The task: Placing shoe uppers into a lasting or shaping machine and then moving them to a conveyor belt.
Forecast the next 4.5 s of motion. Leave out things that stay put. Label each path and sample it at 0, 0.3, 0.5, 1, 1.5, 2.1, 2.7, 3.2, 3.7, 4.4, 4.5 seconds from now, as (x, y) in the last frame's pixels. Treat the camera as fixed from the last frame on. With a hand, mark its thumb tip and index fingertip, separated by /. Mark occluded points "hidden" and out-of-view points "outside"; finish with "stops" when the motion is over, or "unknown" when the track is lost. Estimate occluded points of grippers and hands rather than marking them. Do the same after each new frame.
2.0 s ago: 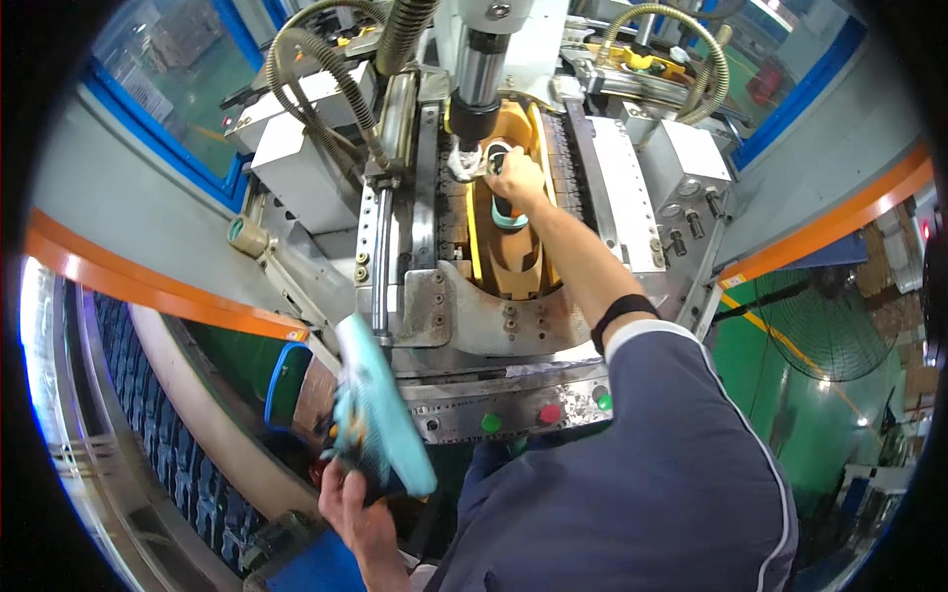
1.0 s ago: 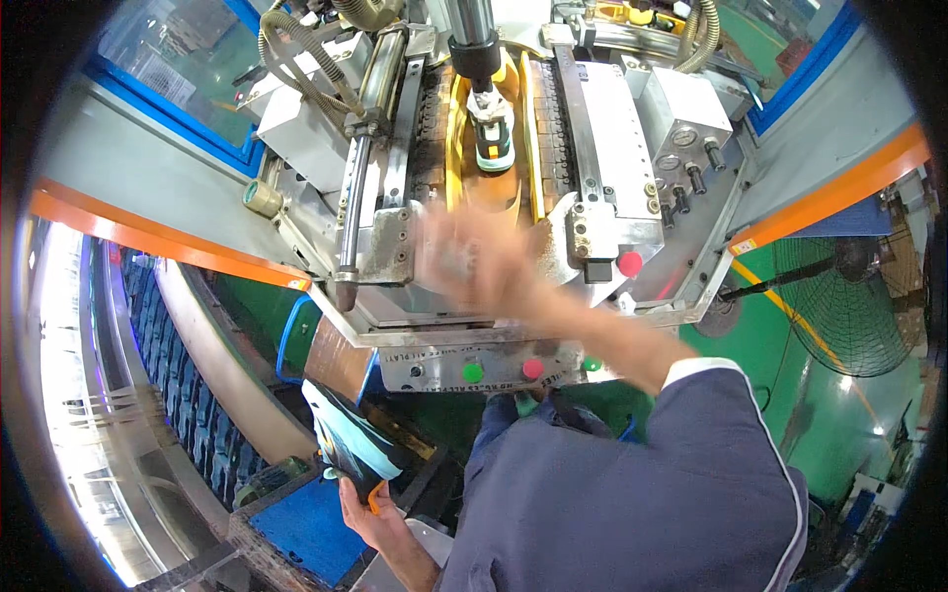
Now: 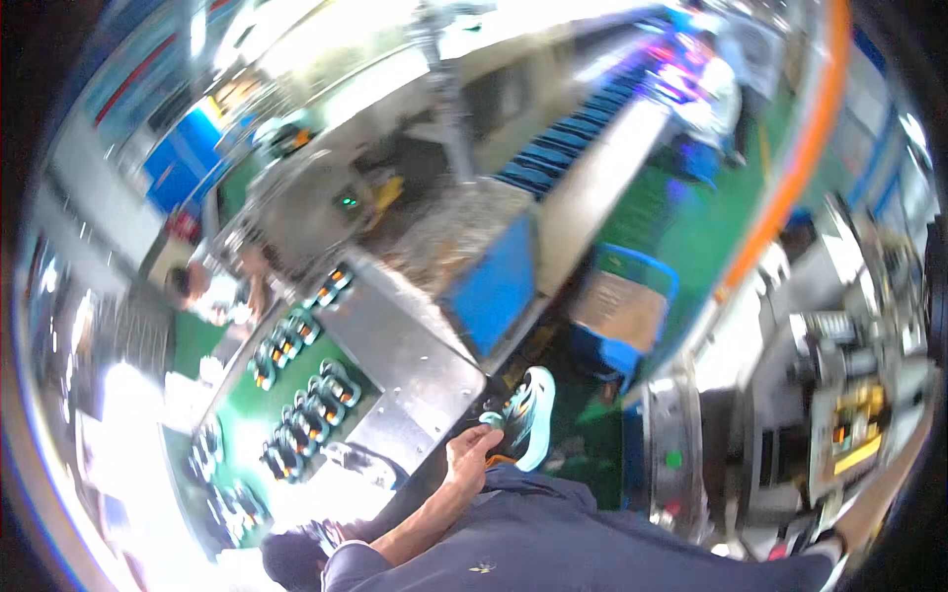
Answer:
black and turquoise sneaker: (520, 420) (388, 407) (340, 367) (295, 318) hidden hidden hidden hidden hidden hidden hidden
black and turquoise sneaker: hidden (251, 158) (251, 158) (252, 161) (261, 139) (603, 296) (796, 556) (839, 518) (829, 427) (844, 429) (844, 429)
black and turquoise sneaker: hidden hidden hidden hidden hidden (824, 435) (824, 435) (822, 433) (701, 328) (660, 358) (658, 357)
left hand: (498, 432)/(496, 428) (381, 423)/(384, 424) (334, 378)/(337, 379) (299, 320)/(295, 327) (389, 372)/(393, 371) (554, 270)/(611, 285) (823, 441)/(813, 434) (819, 420)/(815, 420) (677, 322)/(677, 319) (633, 352)/(634, 353) (630, 352)/(631, 353)
right hand: (819, 112)/(826, 106) (861, 264)/(873, 248) (525, 87)/(523, 67) (251, 167)/(244, 146) (237, 127)/(229, 100) (657, 249)/(686, 217) (783, 563)/(798, 566) (840, 523)/(843, 532) (827, 421)/(840, 432) (680, 428)/(690, 421) (694, 426)/(704, 418)

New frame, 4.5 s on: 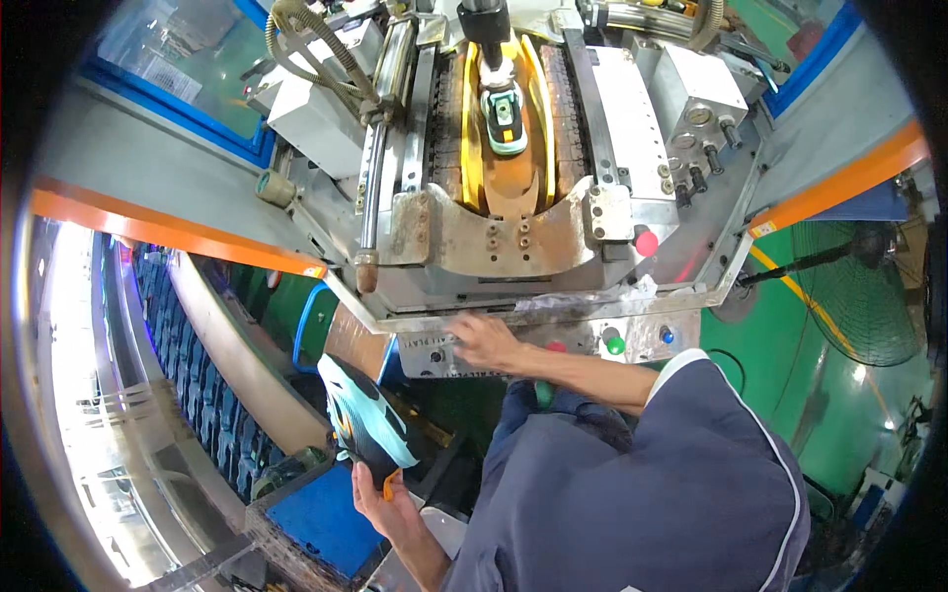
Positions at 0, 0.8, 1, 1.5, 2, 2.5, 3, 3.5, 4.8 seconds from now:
black and turquoise sneaker: (364, 422) (390, 447) (419, 478) (464, 571) (445, 591) (444, 590) hidden hidden hidden
black and turquoise sneaker: hidden hidden hidden (142, 519) (142, 519) (178, 586) (197, 573) (342, 515) (536, 102)
black and turquoise sneaker: hidden hidden hidden hidden hidden hidden hidden (328, 513) (418, 197)
left hand: (357, 466)/(360, 456) (387, 490)/(388, 476) (428, 509)/(426, 500) (475, 576)/(476, 573) (452, 579)/(461, 589) (453, 574)/(462, 585) (417, 591)/outside (307, 579)/(322, 542) (403, 273)/(410, 261)
right hand: (457, 340)/(449, 327) outside outside (271, 74)/(265, 56) outside/(173, 588) outside outside (313, 557)/(277, 549) (531, 86)/(559, 76)

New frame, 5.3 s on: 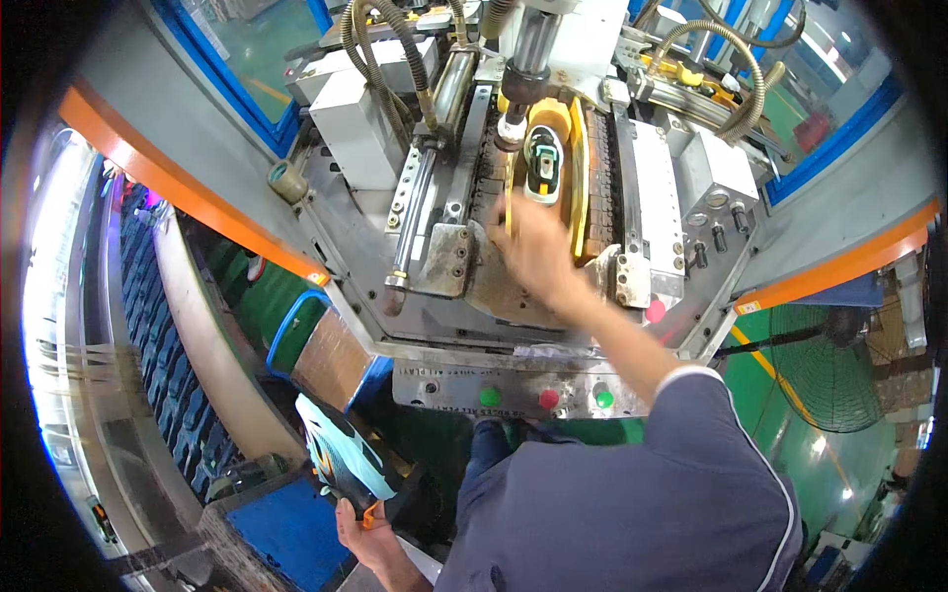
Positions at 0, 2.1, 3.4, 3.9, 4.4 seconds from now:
black and turquoise sneaker: (347, 456) outside outside outside outside
left hand: (342, 503)/(344, 493) outside outside outside (364, 507)/(370, 472)

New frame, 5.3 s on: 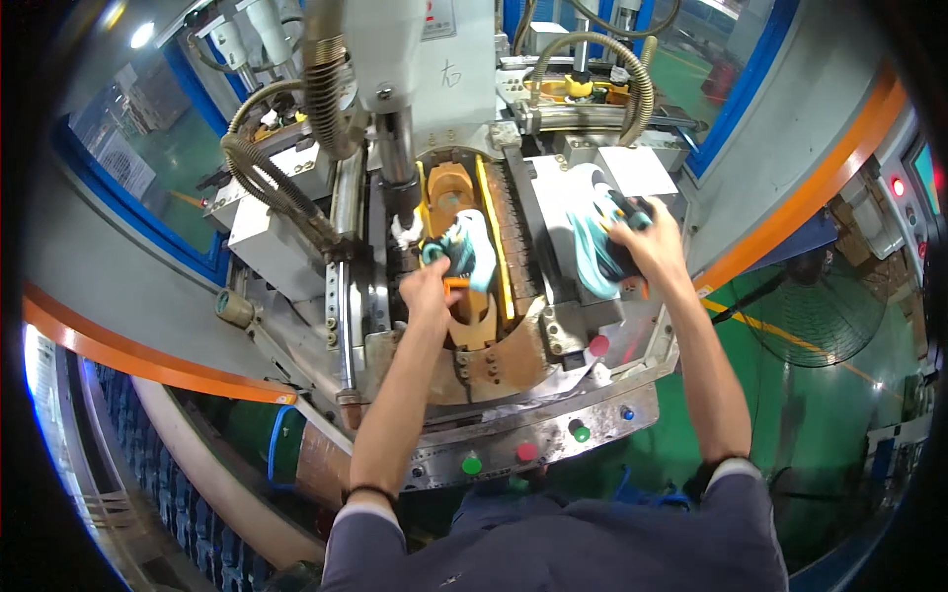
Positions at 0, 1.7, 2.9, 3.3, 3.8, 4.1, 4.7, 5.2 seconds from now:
black and turquoise sneaker: (610, 237) (466, 243) hidden hidden hidden hidden hidden hidden
black and turquoise sneaker: (462, 252) (379, 527) outside outside outside outside hidden hidden
left hand: (446, 260)/(445, 263) (366, 562)/(369, 549) outside outside outside outside outside (464, 400)/(425, 359)
right hand: (615, 234)/(630, 207) (381, 7)/outside (170, 347)/(162, 321) unknown

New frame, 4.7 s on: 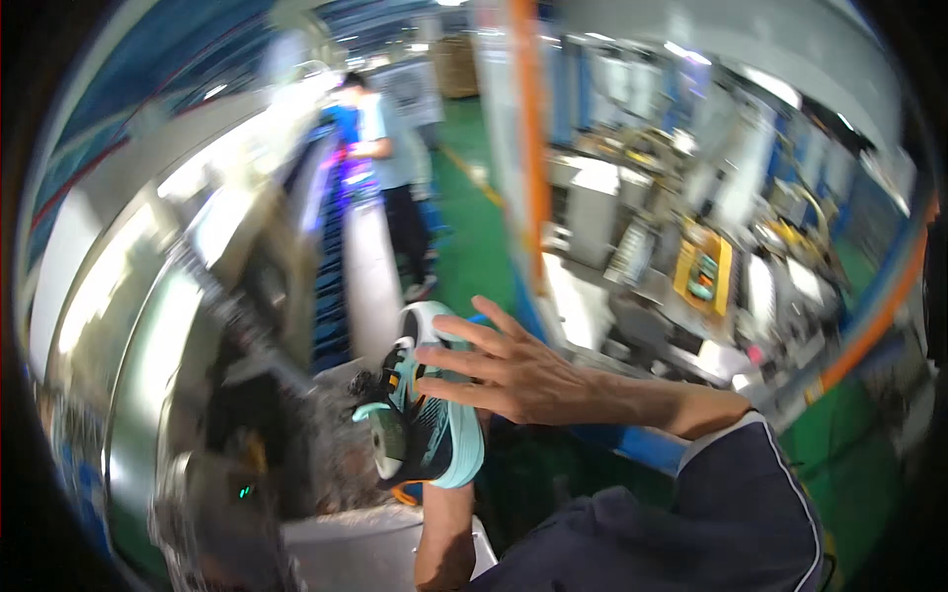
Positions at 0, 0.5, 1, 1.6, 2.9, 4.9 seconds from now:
black and turquoise sneaker: (704, 275) (704, 275) (698, 265) (595, 293) (561, 345) (431, 585)
black and turquoise sneaker: (427, 403) (745, 291) (789, 296) (698, 265) (713, 250) hidden
left hand: (408, 393)/(433, 349) (706, 286)/(689, 271) (694, 267)/(684, 265) (580, 301)/(574, 301) (546, 357)/(545, 357) outside
right hand: (468, 394)/(432, 386) (732, 312)/(736, 298) (790, 303)/(801, 297) (692, 264)/(711, 255) (649, 328)/(650, 318) (659, 176)/(658, 163)

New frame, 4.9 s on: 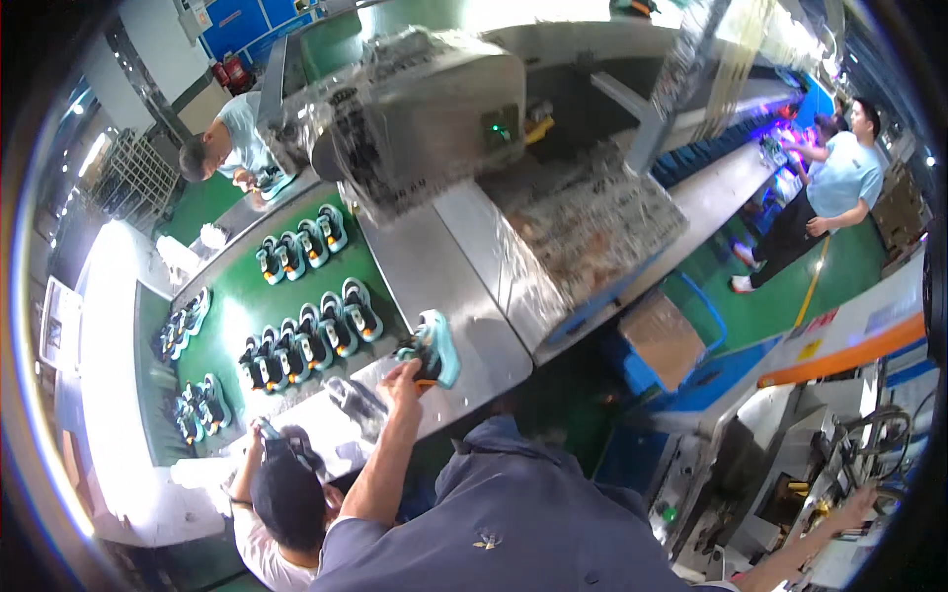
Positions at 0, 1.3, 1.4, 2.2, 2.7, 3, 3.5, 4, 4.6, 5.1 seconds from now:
black and turquoise sneaker: hidden hidden hidden hidden (772, 533) (772, 533) (772, 533) (771, 526) (775, 466) (732, 443)
black and turquoise sneaker: hidden outside outside (531, 14) (637, 94) (754, 377) outside outside (767, 527) (776, 528)
left hand: (409, 365)/(406, 366) (383, 281)/(375, 279) (391, 298)/(385, 295) (436, 337)/(438, 328) (600, 164)/(586, 112) (741, 344)/(744, 340) (771, 533)/(765, 526) (767, 527)/(771, 516) (769, 447)/(764, 438) (719, 428)/(714, 426)
right hand: (859, 463)/(868, 458) (594, 6)/outside (589, 7)/(574, 0) (499, 2)/(520, 5) (609, 124)/(673, 43) (784, 409)/(817, 390) outside outside (775, 522)/(777, 536) (693, 485)/(701, 483)

